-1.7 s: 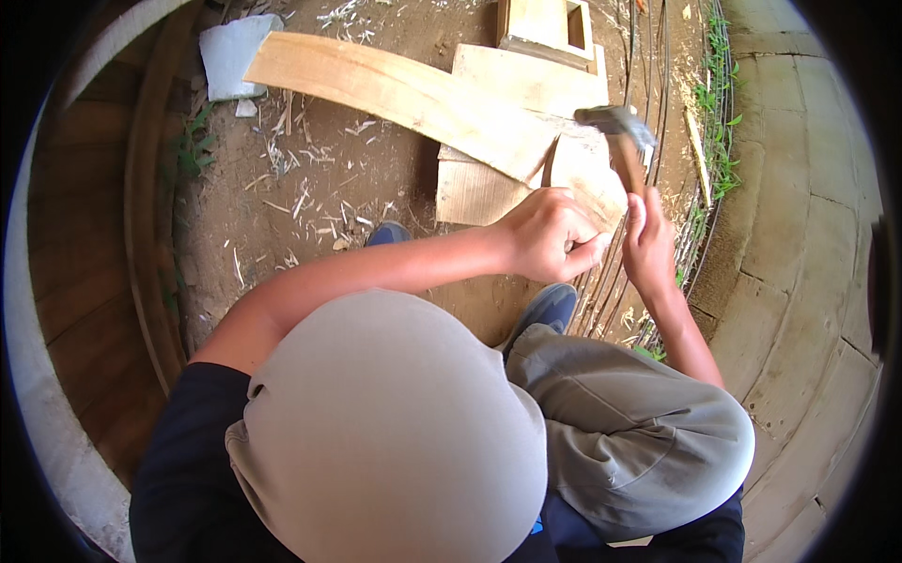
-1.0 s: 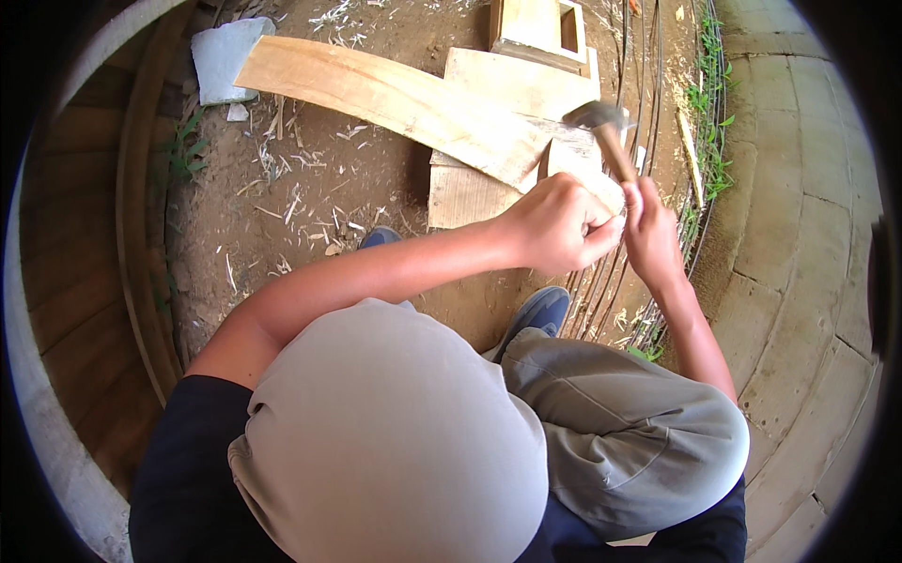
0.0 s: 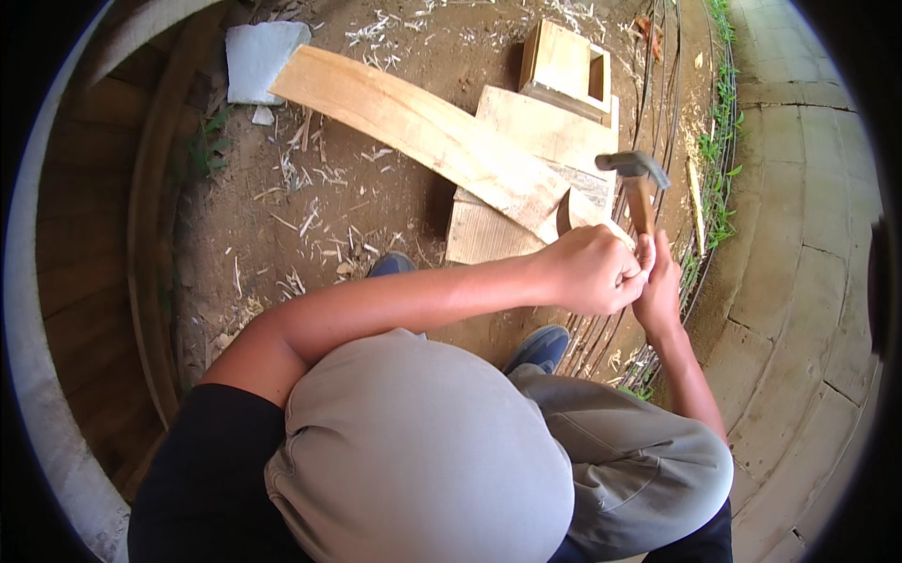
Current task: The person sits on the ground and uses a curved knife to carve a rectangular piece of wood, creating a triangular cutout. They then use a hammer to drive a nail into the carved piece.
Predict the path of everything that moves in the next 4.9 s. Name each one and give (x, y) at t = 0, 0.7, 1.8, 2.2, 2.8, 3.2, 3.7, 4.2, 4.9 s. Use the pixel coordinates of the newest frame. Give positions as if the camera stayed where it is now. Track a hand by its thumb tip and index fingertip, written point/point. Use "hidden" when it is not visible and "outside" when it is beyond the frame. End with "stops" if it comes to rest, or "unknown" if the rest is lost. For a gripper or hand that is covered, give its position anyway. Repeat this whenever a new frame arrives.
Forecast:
claw hammer with wooden handle: (638, 198) (615, 212) (596, 213) (593, 213) (592, 212) (592, 213) (593, 213) (610, 234) (619, 223)
curved knife with wooden handle: (564, 220) (559, 235) (577, 237) (574, 263) (571, 266) (566, 265) (566, 269) (558, 257) (544, 262)
left hand: (636, 282)/(604, 292) (600, 317)/(566, 318) (558, 280)/(520, 293) (557, 306)/(526, 317) (560, 314)/(532, 325) (554, 317)/(529, 329) (556, 322)/(528, 332) (578, 325)/(543, 335) (595, 335)/(560, 342)
right hand: (635, 238)/(635, 249) (621, 248)/(617, 261) (592, 248)/(597, 257) (590, 247)/(595, 255) (590, 248)/(598, 256) (588, 249)/(596, 255) (589, 249)/(597, 255) (615, 273)/(622, 271) (627, 268)/(636, 275)

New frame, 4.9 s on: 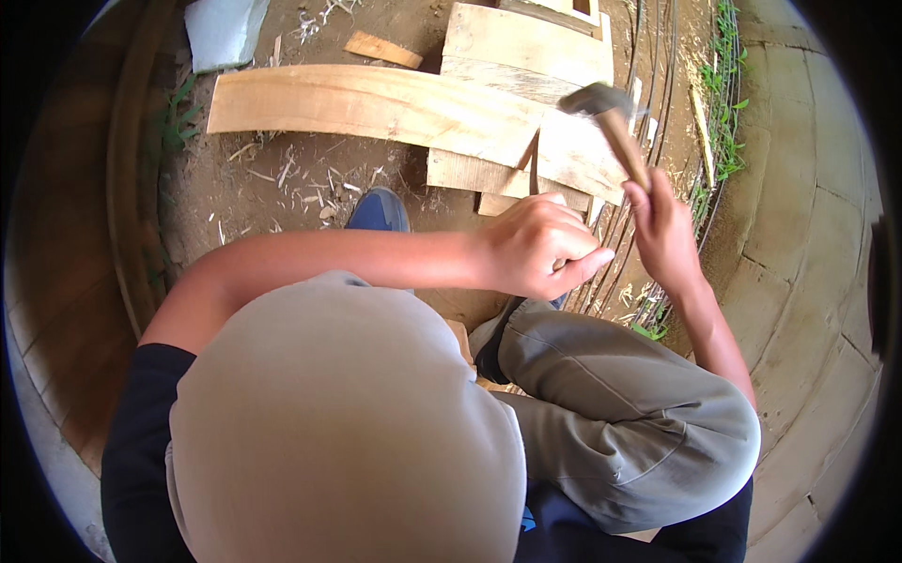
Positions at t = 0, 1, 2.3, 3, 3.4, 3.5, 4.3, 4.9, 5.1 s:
claw hammer with wooden handle: (619, 137) (589, 163) (581, 199) (612, 171) (626, 161) (641, 154) (597, 109) stops
curved knife with wooden handle: (534, 176) (533, 188) (527, 201) (537, 185) (540, 180) (535, 180) (537, 105) (536, 61) (533, 71)
left hand: (601, 259)/(561, 267) (590, 280)/(549, 280) (546, 298)/(519, 290) (594, 270)/(557, 275) (607, 263)/(570, 270) (604, 266)/(566, 271) (522, 97)/(476, 118) (522, 167)/(519, 135) (494, 148)/(506, 71)
right hand: (633, 186)/(642, 194) (608, 206)/(623, 210) (597, 238)/(609, 229) (610, 214)/(621, 214) (627, 202)/(637, 210) (635, 197)/(643, 199) (592, 155)/(595, 154) stops

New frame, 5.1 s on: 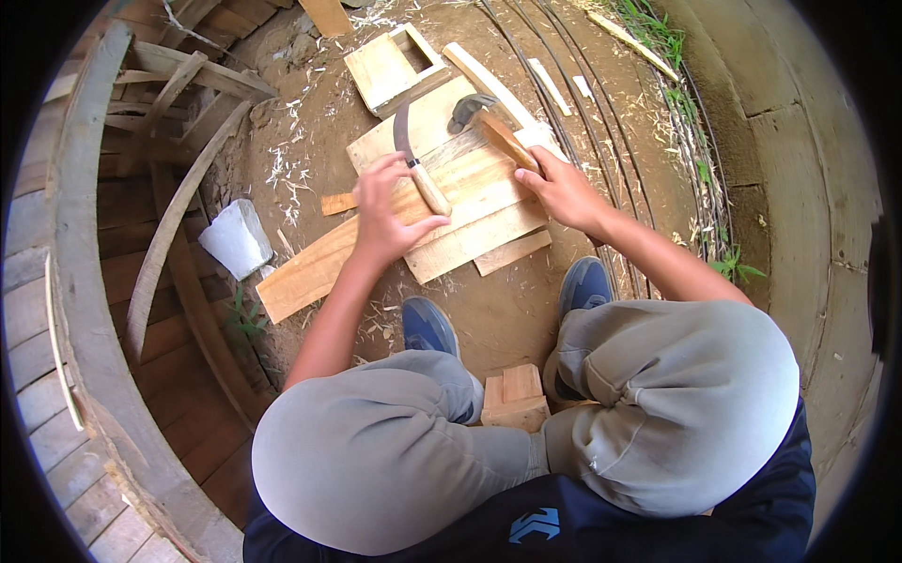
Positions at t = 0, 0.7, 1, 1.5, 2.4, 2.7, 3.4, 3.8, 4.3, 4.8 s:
claw hammer with wooden handle: (500, 134) (493, 94) (456, 114) (481, 134) stops
long light wooden plank: (416, 207) (416, 236) (423, 269) (425, 273) (486, 259) (477, 256) stops
left hand: (449, 228)/(410, 172) (388, 289)/(376, 222) (390, 320)/(381, 250) (389, 330)/(375, 266) (457, 302)/(452, 234) (458, 300)/(452, 234) (430, 226)/(396, 194) (430, 227)/(396, 190) unknown
right hand: (522, 173)/(527, 162) (530, 125)/(536, 117) (523, 139)/(500, 116) (506, 175)/(514, 166) (594, 162)/(601, 172) (616, 153)/(619, 159) (618, 133)/(617, 152) (615, 133)/(613, 157) (613, 137)/(613, 170) (608, 140)/(612, 172)

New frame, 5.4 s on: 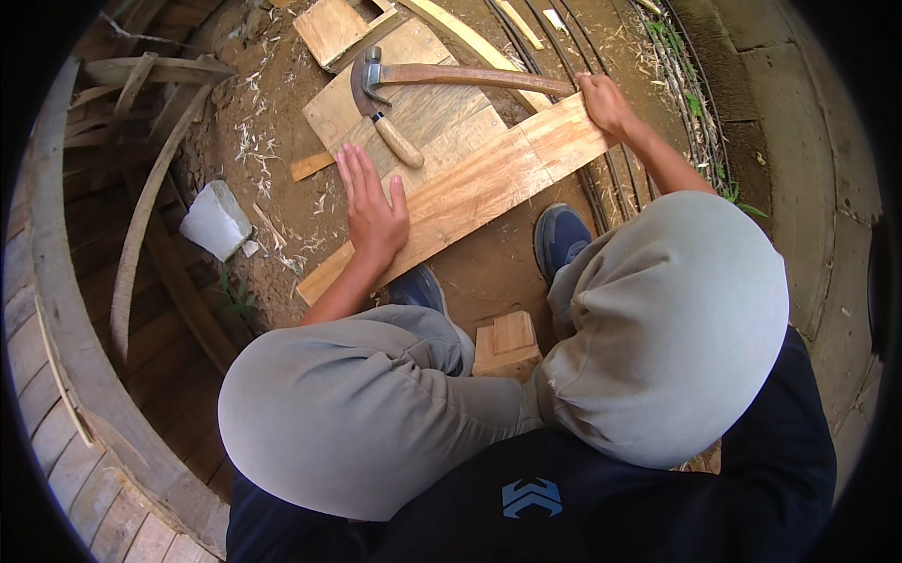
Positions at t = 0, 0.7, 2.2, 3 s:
long light wooden plank: (455, 200) (452, 205) (451, 209) (451, 181)
right hand: (579, 75)/(588, 105) (578, 68)/(585, 92) (610, 121)/(609, 130) (597, 71)/(599, 88)

